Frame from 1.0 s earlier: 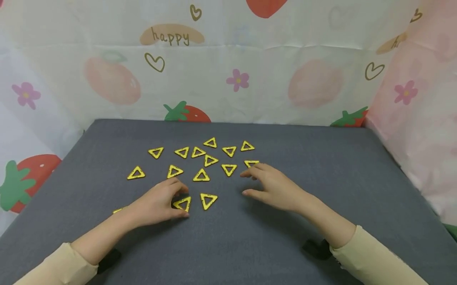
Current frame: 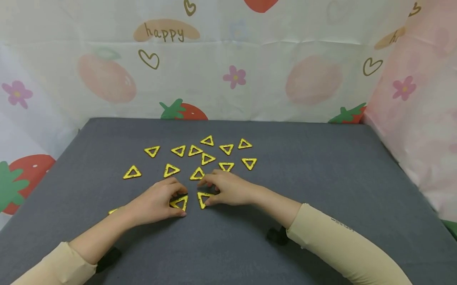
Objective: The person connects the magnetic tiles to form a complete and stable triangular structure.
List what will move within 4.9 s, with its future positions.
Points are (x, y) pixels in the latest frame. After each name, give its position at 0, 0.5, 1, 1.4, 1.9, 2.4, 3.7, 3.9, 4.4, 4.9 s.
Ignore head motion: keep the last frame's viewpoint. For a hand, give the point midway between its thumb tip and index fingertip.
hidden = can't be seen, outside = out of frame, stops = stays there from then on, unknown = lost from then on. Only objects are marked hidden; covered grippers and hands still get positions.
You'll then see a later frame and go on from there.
yellow and red triangular magnetic tile: (181, 203) (180, 203) (180, 203) (181, 203) (210, 230) (221, 230) stops
yellow and red triangular magnetic tile: (204, 199) (204, 198) (205, 199) (205, 198) (205, 198) (204, 197) (208, 197) (211, 194) (228, 199) (233, 221)
left hand: (188, 200) (188, 201) (188, 201) (188, 201) (214, 225) (222, 226) (217, 224) stops
right hand: (201, 191) (199, 194) (199, 195) (199, 195) (200, 195) (202, 193) (204, 193) (210, 189) (227, 190) (231, 210)

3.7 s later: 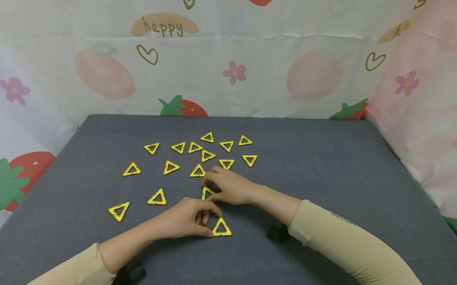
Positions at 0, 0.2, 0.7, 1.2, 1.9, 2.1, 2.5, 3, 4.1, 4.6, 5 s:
yellow and red triangular magnetic tile: (208, 194) (211, 191) (228, 197) (233, 219) (227, 224) stops
left hand: (217, 221) (217, 222) (216, 222) (216, 222) (216, 223) (216, 223) (216, 222) (216, 222) (195, 195) (162, 188) (162, 191)
right hand: (204, 191) (210, 187) (227, 187) (231, 207) (225, 219) (224, 220) (224, 221) (224, 222) stops

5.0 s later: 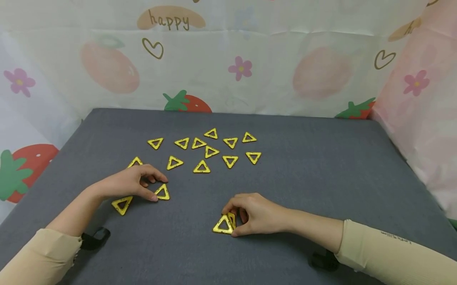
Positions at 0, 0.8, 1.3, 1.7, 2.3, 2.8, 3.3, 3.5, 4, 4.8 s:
yellow and red triangular magnetic tile: (162, 193) (162, 192) (170, 191) (193, 202) (209, 211) (214, 216) (216, 217) (217, 217) (218, 219) (219, 220)
left hand: (165, 186) (165, 187) (174, 188) (195, 198) (209, 207) (214, 212) (216, 215) (217, 216) (218, 218) (219, 220)

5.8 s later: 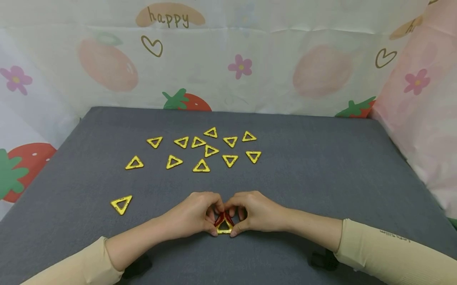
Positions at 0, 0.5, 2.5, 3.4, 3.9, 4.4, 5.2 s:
yellow and red triangular magnetic tile: (121, 204) (121, 204) (123, 204) (131, 206) (154, 201) (183, 203) (226, 226)
left hand: (218, 219) (217, 221) (131, 197) (140, 197) (163, 199) (186, 201) (220, 221)

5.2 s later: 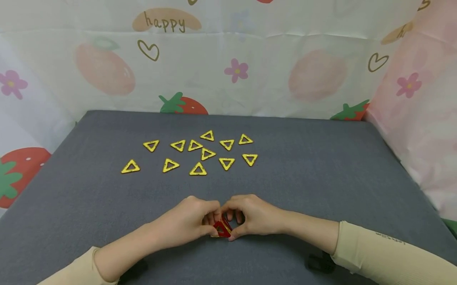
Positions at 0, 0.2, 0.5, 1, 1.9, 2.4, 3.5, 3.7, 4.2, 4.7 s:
yellow and red triangular magnetic tile: (222, 232) (222, 231) (223, 232) (223, 232) (222, 232) (223, 233) (228, 212) (234, 195) (258, 157) (273, 143)
yellow and red triangular magnetic tile: (227, 225) (227, 225) (226, 225) (227, 226) (226, 224) (226, 225) (231, 206) (237, 189) (261, 153) (277, 139)
yellow and red triangular magnetic tile: (218, 225) (218, 224) hidden hidden (219, 225) (219, 225) (224, 205) (232, 188) (255, 152) (271, 139)
yellow and red triangular magnetic tile: (222, 229) (222, 228) (222, 228) (223, 229) (222, 229) (223, 230) (227, 210) (234, 192) (258, 155) (273, 141)
left hand: (217, 224) (217, 228) (216, 228) (217, 227) (216, 226) (217, 226) (222, 208) (229, 192) (251, 155) (263, 140)
right hand: (221, 223) (221, 223) (221, 223) (220, 223) (223, 220) (226, 226) (229, 209) (234, 193) (256, 156) (271, 141)

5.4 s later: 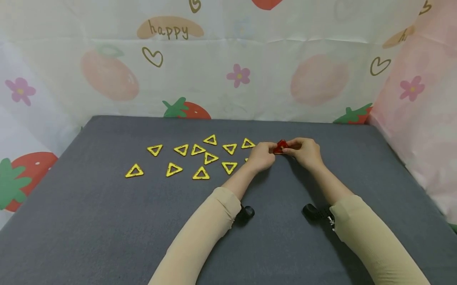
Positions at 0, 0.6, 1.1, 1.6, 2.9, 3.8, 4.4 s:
yellow triangular magnetic tile: (201, 174) (201, 174) (201, 174) (201, 174) (202, 174) (203, 176) (234, 207)
left hand: (269, 149) (269, 149) (251, 145) (208, 157) (203, 169) (203, 170) (232, 197)
right hand: (278, 147) (278, 147) (281, 137) (259, 147) (249, 159) stops

